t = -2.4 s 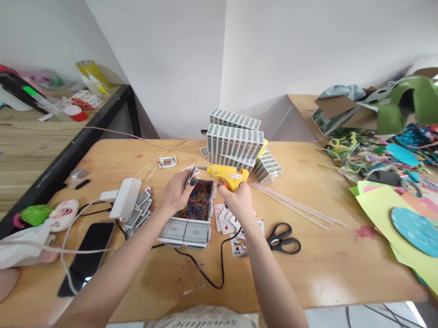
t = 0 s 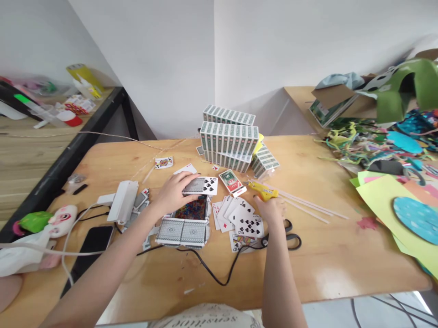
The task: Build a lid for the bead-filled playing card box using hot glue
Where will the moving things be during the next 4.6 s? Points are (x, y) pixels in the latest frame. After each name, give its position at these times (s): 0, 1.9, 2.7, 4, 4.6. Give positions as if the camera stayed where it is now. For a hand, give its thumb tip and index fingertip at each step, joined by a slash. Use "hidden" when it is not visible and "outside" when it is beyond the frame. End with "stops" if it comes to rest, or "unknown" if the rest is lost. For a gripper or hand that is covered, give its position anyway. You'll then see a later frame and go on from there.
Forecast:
bead-filled playing card box: (188, 215) (189, 206) stops
lid strip of joined playing cards: (201, 186) (200, 176) (199, 183) (196, 184) (195, 184)
left hand: (198, 196)/(200, 176) (209, 207)/(210, 202) (209, 207)/(210, 205) (209, 212)/(212, 207) (212, 216)/(221, 200)

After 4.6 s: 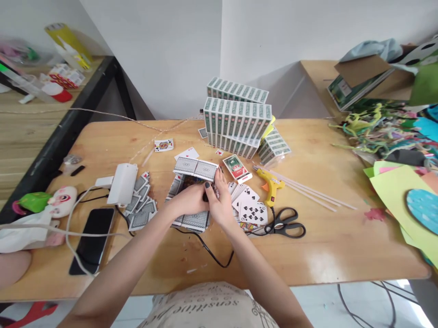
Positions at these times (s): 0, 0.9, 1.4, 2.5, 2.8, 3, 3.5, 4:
bead-filled playing card box: (192, 192) (192, 195) (192, 196) (189, 196) (190, 196) (189, 196) (188, 191) (188, 177)
lid strip of joined playing cards: (196, 169) (198, 170) (195, 170) (194, 169) (194, 169) (190, 170) (184, 165) (169, 168)
left hand: (214, 202)/(224, 187) (213, 202)/(220, 189) (212, 199)/(213, 192) (179, 178)/(183, 157) (176, 178)/(181, 158) (175, 180)/(177, 160) (173, 178)/(166, 163) (172, 185)/(156, 177)
right hand: (207, 185)/(215, 167) (209, 195)/(216, 170) (215, 190)/(221, 169) (214, 168)/(213, 162) (214, 169)/(214, 163) (210, 165)/(210, 161) (198, 212)/(197, 190) (210, 197)/(199, 185)

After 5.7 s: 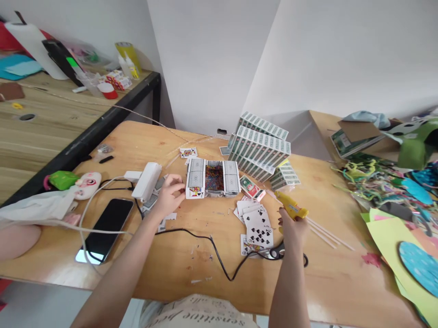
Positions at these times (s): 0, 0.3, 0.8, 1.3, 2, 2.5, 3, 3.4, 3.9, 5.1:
yellow hot glue gun: hidden (282, 207) (227, 216) (223, 213) (226, 211) (218, 211) (229, 211) (272, 212) (274, 214) (269, 217)
bead-filled playing card box: (214, 179) (222, 180) (222, 182) (223, 182) (223, 180) stops
lid strip of joined playing cards: (196, 177) (205, 179) (205, 172) (206, 173) (206, 173) (205, 173) (206, 173) (206, 179) (206, 182) (206, 177)
left hand: (187, 191)/(188, 191) (203, 196)/(198, 192) (200, 182)/(208, 176) (201, 182)/(206, 175) (202, 185)/(207, 177) (202, 185)/(207, 178) (202, 186)/(207, 178) (203, 192)/(209, 184) (200, 199)/(208, 190) (199, 192)/(197, 193)

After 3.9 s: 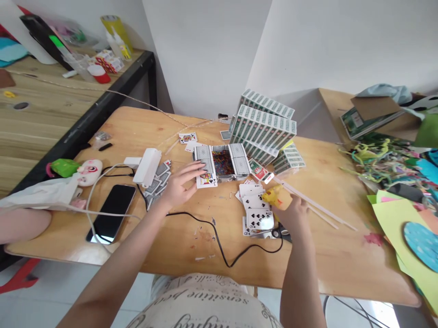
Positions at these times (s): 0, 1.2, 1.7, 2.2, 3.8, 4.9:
left hand: (199, 182)/(208, 173) (198, 176)/(197, 177) (199, 179)/(197, 180) (198, 181)/(197, 181) (204, 183)/(200, 167) unknown
right hand: (274, 203)/(287, 195) (219, 175)/(217, 177) (221, 176)/(215, 177) (220, 177)/(214, 179) (216, 179)/(212, 179) (212, 183)/(216, 163)

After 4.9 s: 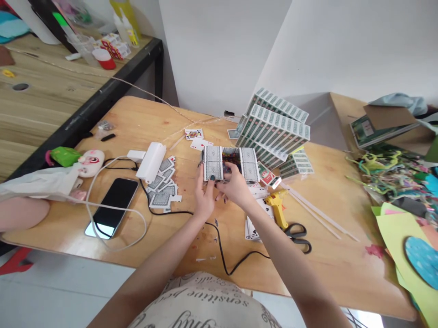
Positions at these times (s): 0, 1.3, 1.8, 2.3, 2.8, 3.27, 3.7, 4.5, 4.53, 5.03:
bead-filled playing card box: (231, 164) (230, 165) (231, 165) (230, 164) (223, 164) (222, 164) (223, 161) (219, 157) stops
lid strip of joined playing cards: (213, 163) (213, 164) (213, 163) (212, 163) (208, 170) (212, 175) (223, 174) (224, 170) (224, 170) (230, 170)
right hand: (218, 183)/(223, 163) (218, 182)/(220, 161) (218, 182)/(220, 163) (218, 181)/(219, 163) (216, 189)/(213, 165) (221, 194)/(219, 166) (235, 184)/(226, 162) (272, 198)/(282, 190) (274, 202)/(286, 195) (276, 211)/(282, 202)

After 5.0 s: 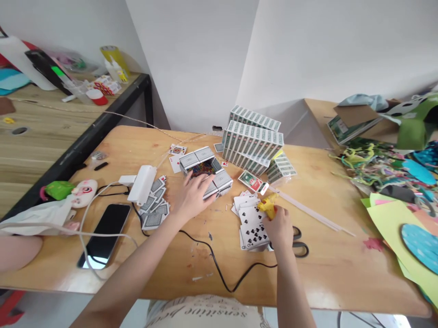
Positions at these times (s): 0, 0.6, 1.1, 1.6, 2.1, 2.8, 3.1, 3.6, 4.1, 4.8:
yellow hot glue gun: (268, 207) (288, 201) (292, 206) (307, 214) (297, 208) (238, 179) (238, 180) (242, 181) (247, 181) (250, 184)
left hand: (214, 194)/(215, 178) (215, 193)/(218, 183) (241, 184)/(245, 173) (245, 182)/(244, 185) (230, 173)/(231, 168) (215, 192)/(210, 177) (215, 192)/(212, 176) (215, 192)/(215, 179) (229, 188)/(231, 174) (225, 187)/(228, 173)
right hand: (269, 216)/(274, 207) (277, 201)/(277, 204) (283, 206)/(281, 207) (297, 215)/(295, 212) (281, 210)/(280, 207) (228, 185)/(227, 184) (229, 186)/(228, 183) (232, 187)/(230, 178) (236, 186)/(235, 176) (239, 189)/(238, 180)

